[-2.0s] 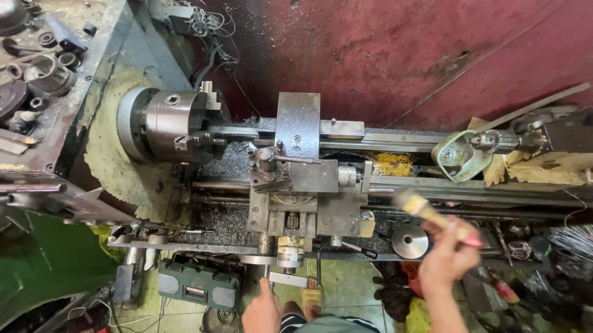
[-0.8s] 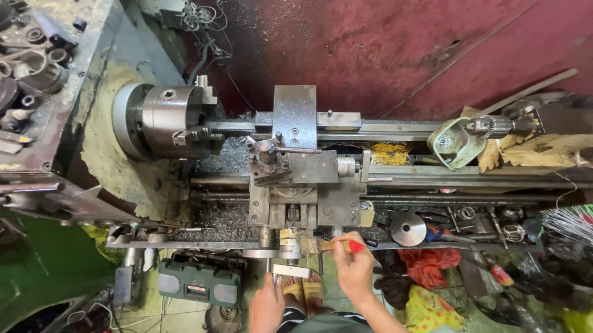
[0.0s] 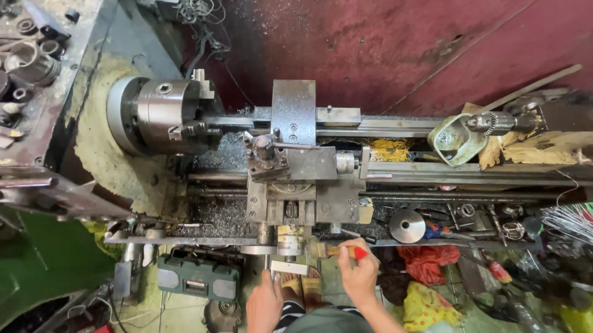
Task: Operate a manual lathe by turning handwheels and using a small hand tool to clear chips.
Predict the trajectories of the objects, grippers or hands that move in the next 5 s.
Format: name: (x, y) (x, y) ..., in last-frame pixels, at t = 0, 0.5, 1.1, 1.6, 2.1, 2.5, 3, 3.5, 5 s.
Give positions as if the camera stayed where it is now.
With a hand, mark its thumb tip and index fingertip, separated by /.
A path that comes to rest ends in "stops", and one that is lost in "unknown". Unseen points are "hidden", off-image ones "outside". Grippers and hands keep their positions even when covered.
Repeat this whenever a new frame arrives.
left hand: (278, 277)/(271, 282) (280, 278)/(270, 285) (287, 281)/(276, 286) (295, 280)/(285, 287) (301, 279)/(294, 284) (309, 281)/(298, 283) (316, 281)/(307, 284) (313, 279)/(302, 282) (275, 289)/(267, 284)

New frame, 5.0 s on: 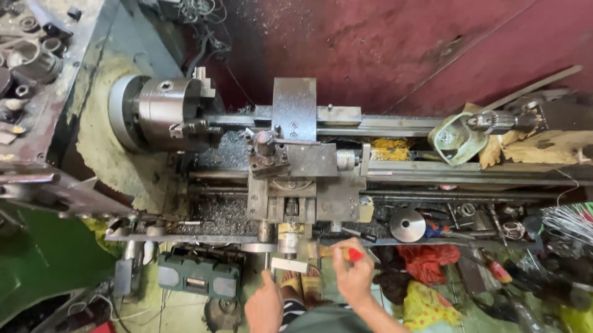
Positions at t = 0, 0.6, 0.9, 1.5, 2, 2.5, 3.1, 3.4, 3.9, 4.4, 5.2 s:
left hand: (275, 287)/(267, 281) (277, 286)/(268, 284) (282, 288)/(270, 287) (297, 283)/(289, 290) (318, 283)/(307, 275) (300, 278)/(293, 281) (276, 287)/(267, 284) (286, 286)/(272, 290) (306, 284)/(299, 278) (298, 276)/(291, 281) (282, 285)/(272, 293)

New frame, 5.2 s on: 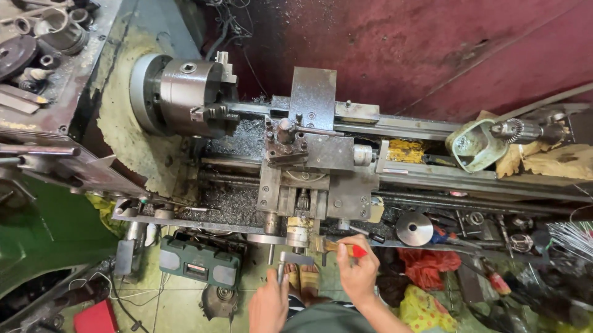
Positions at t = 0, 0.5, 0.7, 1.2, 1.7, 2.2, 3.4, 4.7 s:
small paintbrush with red-tipped wooden handle: (341, 248) (344, 246) (341, 248) (340, 250) (341, 247) (345, 247) (339, 230) (336, 214)
left hand: (287, 277)/(277, 285) (324, 280)/(313, 284) (305, 277)/(299, 278) (291, 275)/(284, 276) stops
right hand: (342, 244)/(341, 246) (349, 243)/(345, 244) (346, 245)/(342, 246) (344, 246)/(342, 248) (347, 244)/(344, 245) (354, 244)/(349, 244) (342, 231)/(343, 229) (339, 215)/(339, 213)

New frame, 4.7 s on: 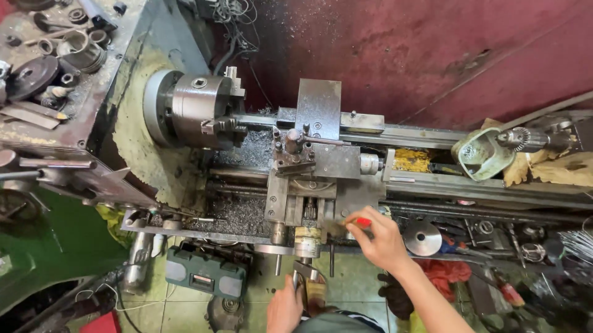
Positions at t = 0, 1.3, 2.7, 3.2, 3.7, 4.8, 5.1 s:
small paintbrush with red-tipped wooden handle: (346, 225) (322, 224) (322, 212) (323, 218) (324, 213) (331, 224) (335, 211)
right hand: (349, 225)/(348, 224) (320, 223)/(322, 224) (320, 213)/(320, 212) (323, 215)/(324, 219) (325, 213)/(324, 213) (332, 223)/(333, 227) (339, 212)/(337, 211)

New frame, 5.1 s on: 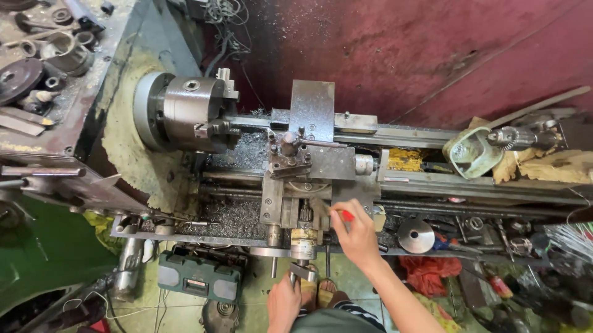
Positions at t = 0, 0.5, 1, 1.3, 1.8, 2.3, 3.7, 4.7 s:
small paintbrush with red-tipped wooden handle: (331, 211) (317, 210) (307, 217) (304, 225) (308, 220) (324, 232) (308, 235) (319, 215)
right hand: (334, 212)/(332, 211) (315, 212)/(315, 210) (305, 222)/(302, 216) (307, 232)/(302, 228) (305, 223)/(303, 219) (325, 238)/(323, 236) (301, 235)/(299, 234) (320, 222)/(317, 218)

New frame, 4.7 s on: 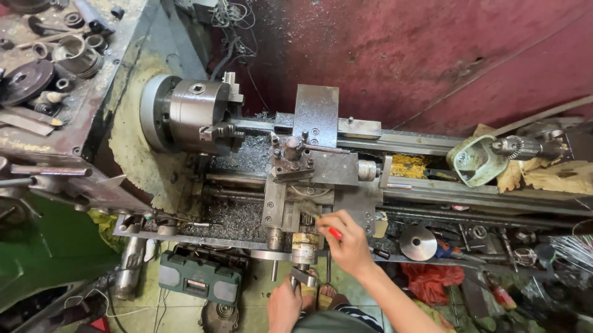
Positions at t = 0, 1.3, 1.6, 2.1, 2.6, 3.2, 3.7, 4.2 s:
right hand: (321, 227)/(318, 223) (326, 218)/(327, 219) (315, 217)/(317, 218) (319, 212)/(322, 214) (319, 209)/(322, 208) (314, 216)/(314, 217) (316, 224)/(316, 223) (318, 230)/(315, 226)

